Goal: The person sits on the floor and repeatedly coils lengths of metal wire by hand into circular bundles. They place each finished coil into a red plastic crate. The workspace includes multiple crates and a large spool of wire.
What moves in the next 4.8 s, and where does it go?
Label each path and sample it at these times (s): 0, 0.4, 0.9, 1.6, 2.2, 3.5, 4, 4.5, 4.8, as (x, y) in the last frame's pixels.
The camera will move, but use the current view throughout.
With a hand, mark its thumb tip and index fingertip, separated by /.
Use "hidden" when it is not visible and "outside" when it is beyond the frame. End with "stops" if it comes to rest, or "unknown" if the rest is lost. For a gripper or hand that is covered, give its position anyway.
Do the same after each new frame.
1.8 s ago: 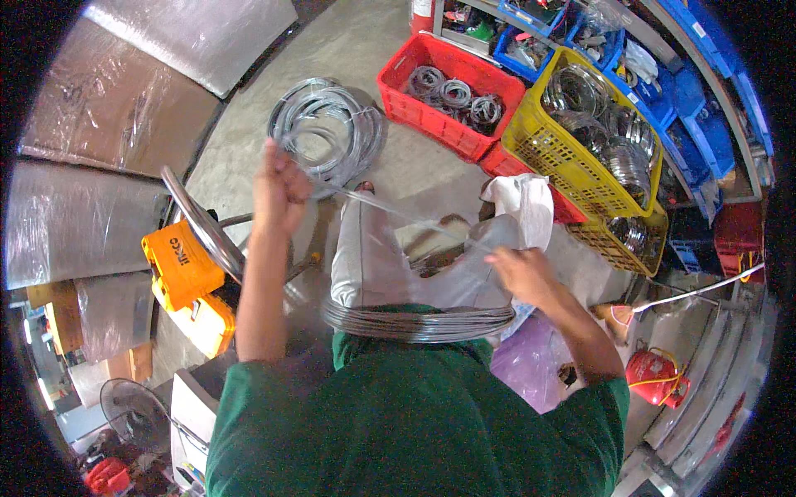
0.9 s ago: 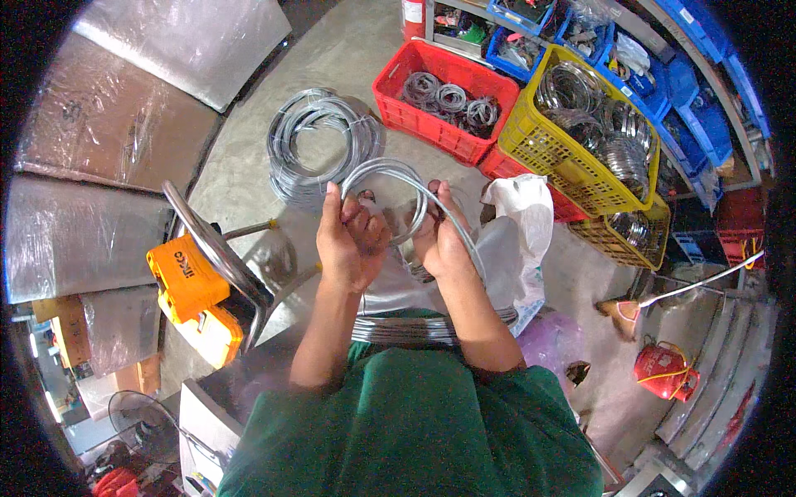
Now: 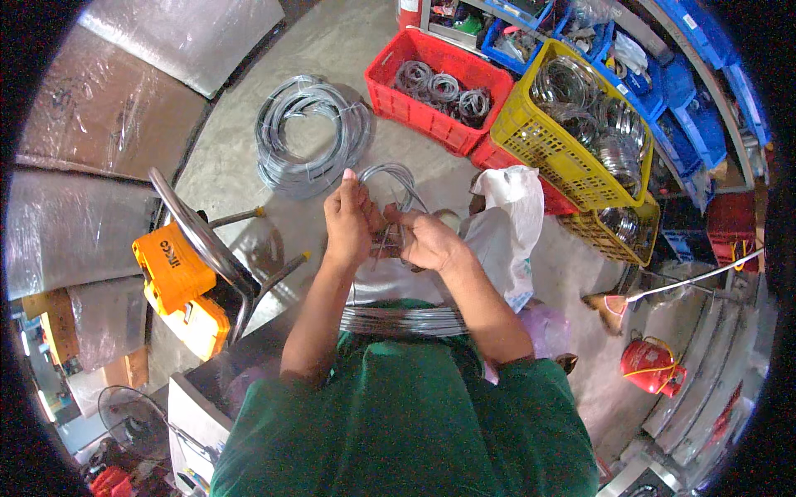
small coil of silver wire: (387, 201) (346, 187) (221, 147) (381, 179) (390, 187) (401, 220) (394, 242) (379, 257) (386, 250)
left hand: (344, 169)/(355, 201) (305, 158)/(321, 184) (180, 150)/(194, 172) (316, 159)/(335, 186) (337, 165)/(368, 189) (383, 193)/(401, 206) (358, 192)/(389, 211) (352, 236)/(380, 255) (354, 237)/(375, 242)
right hand: (392, 204)/(377, 211) (409, 234)/(401, 237) (509, 230)/(510, 224) (443, 198)/(433, 182) (435, 197)/(397, 178) (409, 199)/(408, 186) (477, 144)/(460, 140) (586, 122)/(571, 117) (591, 132)/(577, 129)

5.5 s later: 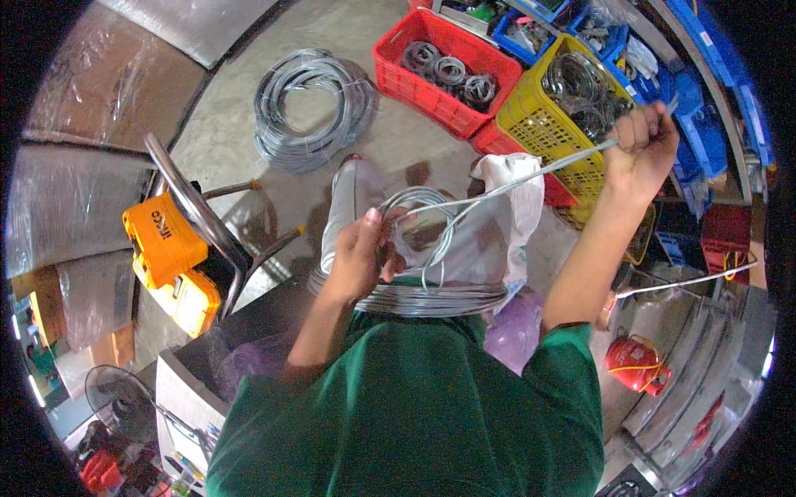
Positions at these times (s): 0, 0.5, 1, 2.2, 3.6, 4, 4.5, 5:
small coil of silver wire: (417, 227) (440, 222) (448, 219) (428, 190) (418, 233) (417, 232) (421, 234) (420, 246)
left hand: (370, 207)/(402, 226) (381, 201)/(418, 204) (397, 195)/(434, 211) (398, 171)/(426, 176) (386, 200)/(420, 213) (382, 211)/(406, 212) (380, 204)/(398, 213) (410, 216)/(410, 246)
right hand: (672, 114)/(661, 110) (698, 71)/(693, 79) outside (444, 165)/(453, 165) (448, 210)/(446, 181) (442, 209)/(439, 185) (417, 211)/(429, 193) (438, 230)/(457, 211)

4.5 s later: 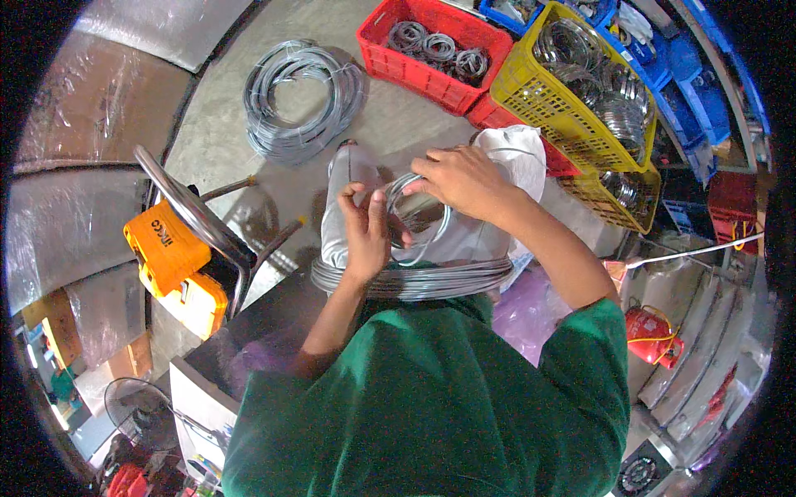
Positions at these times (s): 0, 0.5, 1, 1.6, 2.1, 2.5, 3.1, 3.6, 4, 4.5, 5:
small coil of silver wire: (417, 216) (416, 229) (415, 247) (421, 247) (430, 234) (431, 235) (439, 239) (434, 249) (427, 234) (417, 223) (415, 236)
left hand: (371, 189)/(392, 196) (403, 199)/(406, 229) (402, 216)/(412, 235) (399, 223)/(419, 231) (393, 234)/(402, 216) (392, 224)/(402, 209) (401, 245)/(407, 232) (409, 248)/(417, 214) (412, 218)/(425, 217) (401, 212)/(411, 213) (389, 212)/(398, 226)
right hand: (410, 193)/(422, 173) (433, 210)/(452, 189) (448, 219)/(462, 194) (430, 239)/(441, 220) (436, 222)/(451, 209) (434, 217)/(452, 206) (435, 216)/(454, 209) (434, 216)/(448, 211) (432, 206)/(442, 200) (438, 198)/(445, 189) (446, 184)/(436, 194)

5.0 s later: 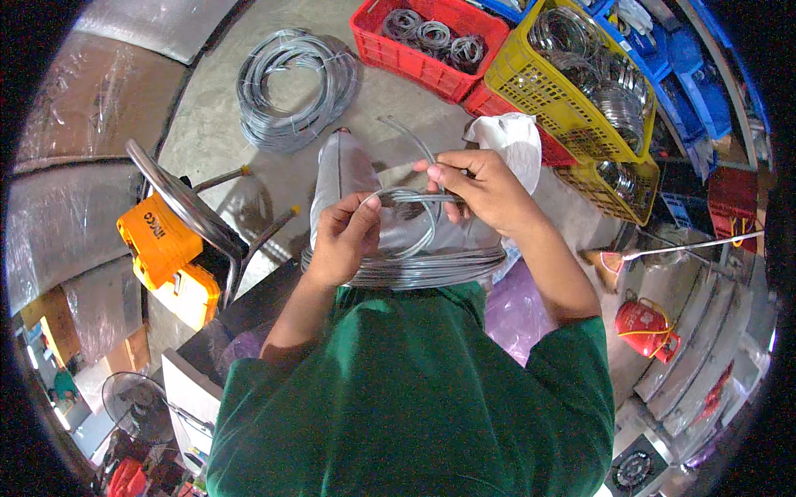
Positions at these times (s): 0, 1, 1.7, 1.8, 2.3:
small coil of silver wire: (400, 224) (399, 225) (393, 224) (391, 224) (371, 212)
left hand: (374, 199)/(385, 213) (380, 197)/(391, 195) (382, 214)/(374, 178) (381, 213)/(373, 180) (313, 175)/(336, 175)
right hand: (432, 169)/(422, 180) (424, 201)/(401, 206) (411, 189)/(403, 196) (409, 185)/(399, 177) (460, 134)/(449, 133)

